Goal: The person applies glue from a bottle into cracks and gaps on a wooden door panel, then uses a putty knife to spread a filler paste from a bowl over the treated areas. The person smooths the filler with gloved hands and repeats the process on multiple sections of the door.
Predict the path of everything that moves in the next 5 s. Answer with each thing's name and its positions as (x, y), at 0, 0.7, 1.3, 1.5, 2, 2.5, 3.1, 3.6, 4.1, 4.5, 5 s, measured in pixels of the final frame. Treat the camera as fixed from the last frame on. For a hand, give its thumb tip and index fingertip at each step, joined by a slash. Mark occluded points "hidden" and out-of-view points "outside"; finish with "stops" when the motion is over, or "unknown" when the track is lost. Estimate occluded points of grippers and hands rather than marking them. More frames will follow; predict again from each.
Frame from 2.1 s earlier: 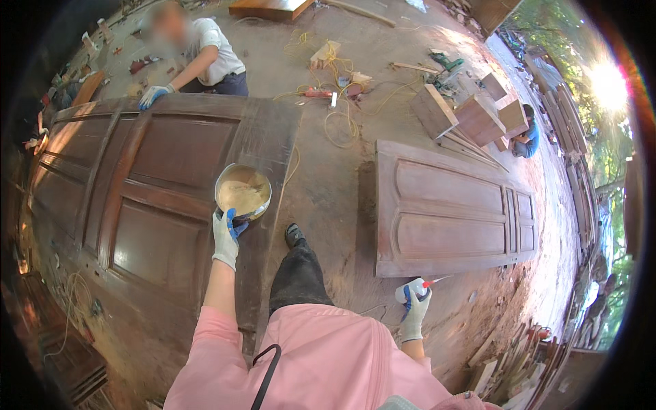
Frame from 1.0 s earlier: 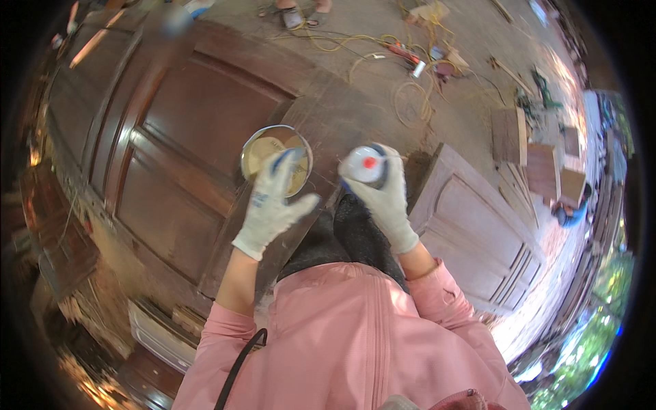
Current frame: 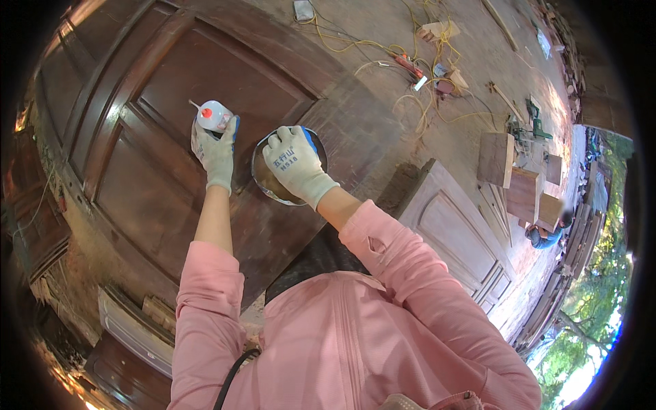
left hand: (235, 118)/(204, 111) (241, 152)/(232, 142) (236, 154)/(230, 141) (236, 151)/(231, 139) (235, 159)/(239, 146) (276, 80)/(295, 74) (308, 79)/(316, 65) (307, 70)/(318, 71) (312, 69)/(325, 70) stops
right hand: (276, 160)/(276, 155) (347, 118)/(349, 105) (330, 154)/(332, 120) (322, 119)/(325, 87) (329, 167)/(326, 147) (320, 161)/(315, 150) (335, 134)/(336, 129) (330, 129)/(336, 99) (330, 125)/(335, 93) (333, 132)/(331, 103) (326, 125)/(330, 92)

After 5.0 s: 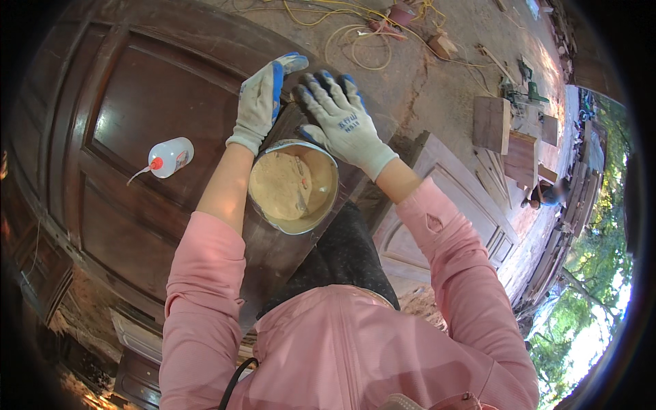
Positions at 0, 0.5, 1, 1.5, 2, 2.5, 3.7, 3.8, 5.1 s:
left hand: (275, 70)/(292, 63) (269, 69)/(284, 61) (270, 67)/(285, 61) (270, 67)/(283, 61) (268, 69)/(282, 64) (269, 66)/(283, 62) (267, 69)/(283, 63) (269, 68)/(285, 61) (267, 72)/(276, 63)
right hand: (303, 129)/(303, 88) (310, 120)/(292, 93) (312, 133)/(299, 98) (309, 129)/(293, 98) (314, 126)/(300, 94) (304, 121)/(291, 90) (301, 130)/(292, 95) (299, 133)/(288, 99) (358, 124)/(366, 88)

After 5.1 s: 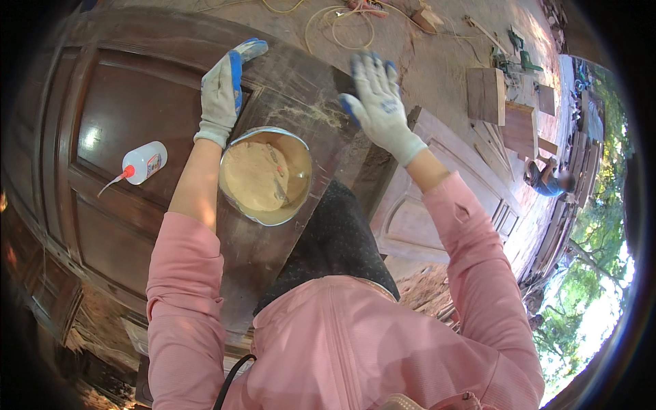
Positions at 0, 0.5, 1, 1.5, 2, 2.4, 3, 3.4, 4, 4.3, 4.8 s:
round metal bowl of tan filler: (265, 176) (265, 176) (265, 176) (265, 176) (265, 176) (265, 176) (256, 202) (235, 240) stops
white glue bottle with red nozzle: (145, 162) (145, 162) (145, 162) (145, 162) (145, 162) (145, 162) (145, 162) (145, 162) (187, 99) (333, 125) (336, 124)
left hand: (229, 62)/(240, 52) (234, 65)/(239, 43) (231, 57)/(246, 50) (225, 61)/(237, 53) (231, 59)/(246, 51) (224, 64)/(233, 55) (235, 57)/(252, 47) (250, 59)/(268, 51) (242, 63)/(253, 49) (239, 56)/(256, 47) (236, 53)/(256, 45)
right hand: (332, 103)/(336, 64) (312, 109)/(312, 70) (325, 163)/(330, 119) (320, 186)/(320, 145) (300, 136)/(301, 97) (297, 132)/(284, 96) (297, 197)/(287, 165) (192, 162)/(176, 121) (183, 136)/(190, 75) (323, 139)/(337, 105) (332, 141)/(344, 106)

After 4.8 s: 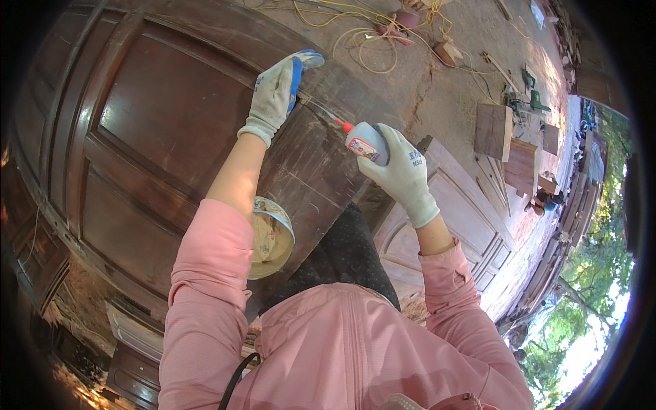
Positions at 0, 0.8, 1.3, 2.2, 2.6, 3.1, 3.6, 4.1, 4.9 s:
white glue bottle with red nozzle: (368, 143) (363, 140) (367, 141) (376, 151) (383, 160) (392, 171) (399, 181) (407, 194) (425, 210)
left hand: (293, 60)/(309, 56) (293, 62)/(305, 58) (293, 62)/(306, 59) (292, 62)/(303, 56) (291, 62)/(303, 59) (291, 70)/(293, 58) (283, 61)/(290, 57) (288, 59)/(302, 56) (269, 59)/(276, 47)
right hand: (364, 159)/(377, 128) (360, 155)/(374, 123) (363, 157)/(378, 126) (371, 165)/(387, 138) (378, 174)/(394, 148) (385, 182)/(401, 161) (394, 192)/(408, 172) (403, 204)/(416, 188) (416, 218)/(429, 199)

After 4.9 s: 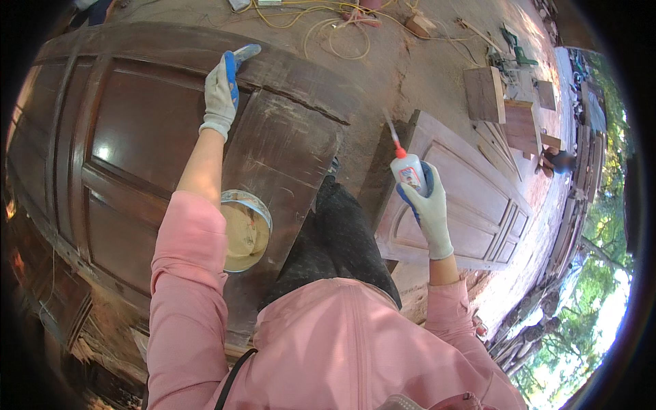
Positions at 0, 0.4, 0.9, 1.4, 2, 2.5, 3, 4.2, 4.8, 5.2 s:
round metal bowl of tan filler: (237, 231) (237, 231) (238, 229) (222, 243) (230, 258) (272, 189) (224, 156) (138, 129) (120, 122) (134, 124)
white glue bottle with red nozzle: (409, 175) (415, 178) (358, 164) (281, 165) (290, 162) (424, 59) (424, 30) outside (83, 39) (47, 105)
left hand: (221, 65)/(226, 53) (202, 81)/(215, 66) (222, 236)/(205, 214) (228, 261)/(212, 245) (246, 273)/(227, 267) (284, 216)/(265, 211) (239, 184)/(231, 182) (153, 130)/(159, 144) (140, 126)/(147, 141) (147, 133)/(159, 149)
right hand: (400, 185)/(411, 163) (408, 187)/(422, 163) (354, 175)/(368, 142) (291, 167)/(289, 124) (298, 161)/(284, 119) (417, 70)/(418, 40) (417, 40)/(411, 23) outside (102, 42)/(88, 41) (62, 108)/(52, 109)

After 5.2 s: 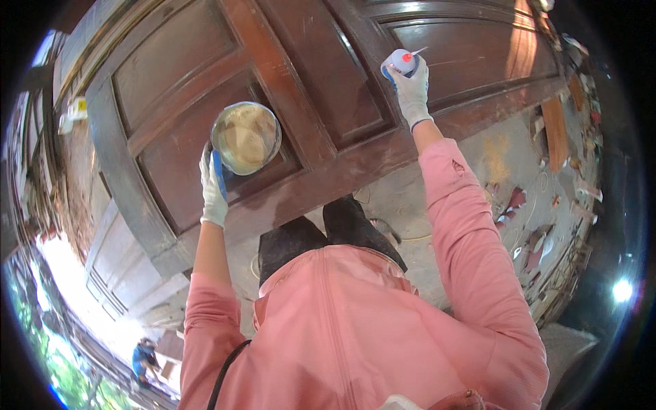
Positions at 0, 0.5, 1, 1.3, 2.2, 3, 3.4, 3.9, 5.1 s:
round metal bowl of tan filler: (246, 137) (255, 142) (275, 166) (302, 172) (329, 101) (349, 109) stops
left hand: (214, 155)/(210, 144) (232, 161)/(215, 144) (261, 181)/(234, 158) (283, 183)/(259, 158) (307, 115)/(284, 107) (388, 138)/(389, 113) (385, 137)/(384, 111) (391, 138)/(385, 113) (396, 141)/(389, 117)
right hand: (387, 68)/(411, 56) (360, 130)/(360, 127) (288, 160)/(287, 153) (304, 164)/(304, 158) (410, 140)/(411, 126) (407, 162)/(406, 129) (416, 166)/(415, 134) (413, 142)/(414, 110) (433, 147)/(433, 135)

